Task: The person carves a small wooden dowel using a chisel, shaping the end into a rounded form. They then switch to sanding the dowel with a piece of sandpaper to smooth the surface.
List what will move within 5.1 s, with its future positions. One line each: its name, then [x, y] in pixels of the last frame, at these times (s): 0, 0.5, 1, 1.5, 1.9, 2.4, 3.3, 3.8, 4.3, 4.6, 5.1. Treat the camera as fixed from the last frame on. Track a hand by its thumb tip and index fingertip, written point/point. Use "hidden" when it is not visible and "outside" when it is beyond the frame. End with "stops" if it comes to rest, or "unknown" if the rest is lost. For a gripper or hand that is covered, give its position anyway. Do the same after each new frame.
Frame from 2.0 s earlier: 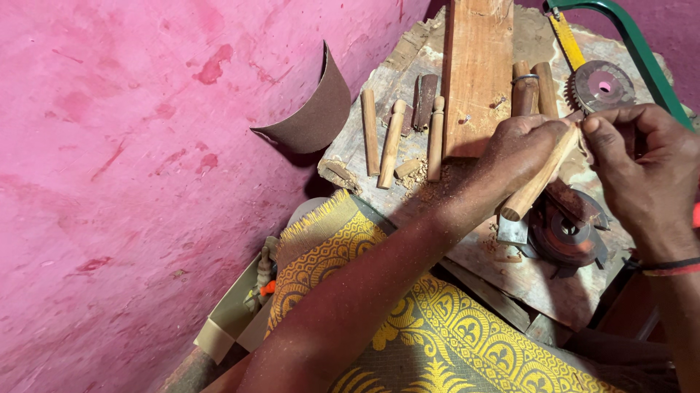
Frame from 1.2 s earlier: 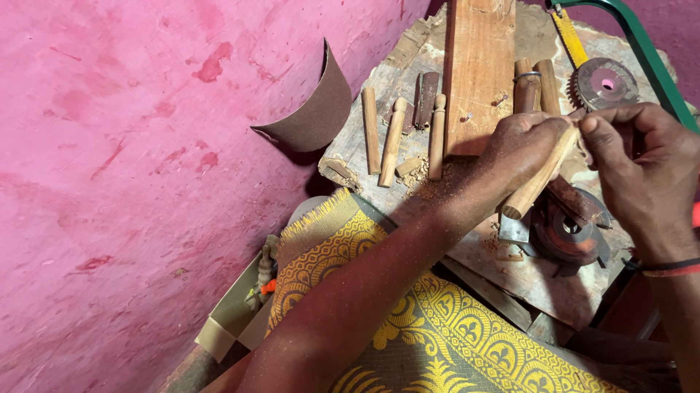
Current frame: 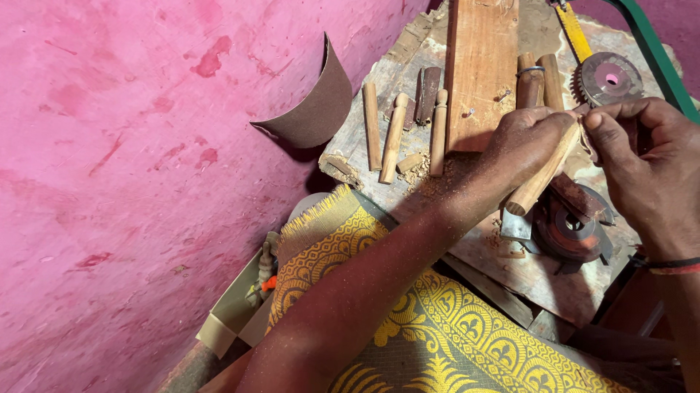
right hand: [593, 115]/[600, 116] [589, 117]/[598, 118] [593, 115]/[600, 116] [593, 115]/[600, 117] [598, 116]/[602, 118] [596, 113]/[602, 117] [595, 115]/[601, 116] [604, 112]/[611, 112] [603, 108]/[610, 109] stops

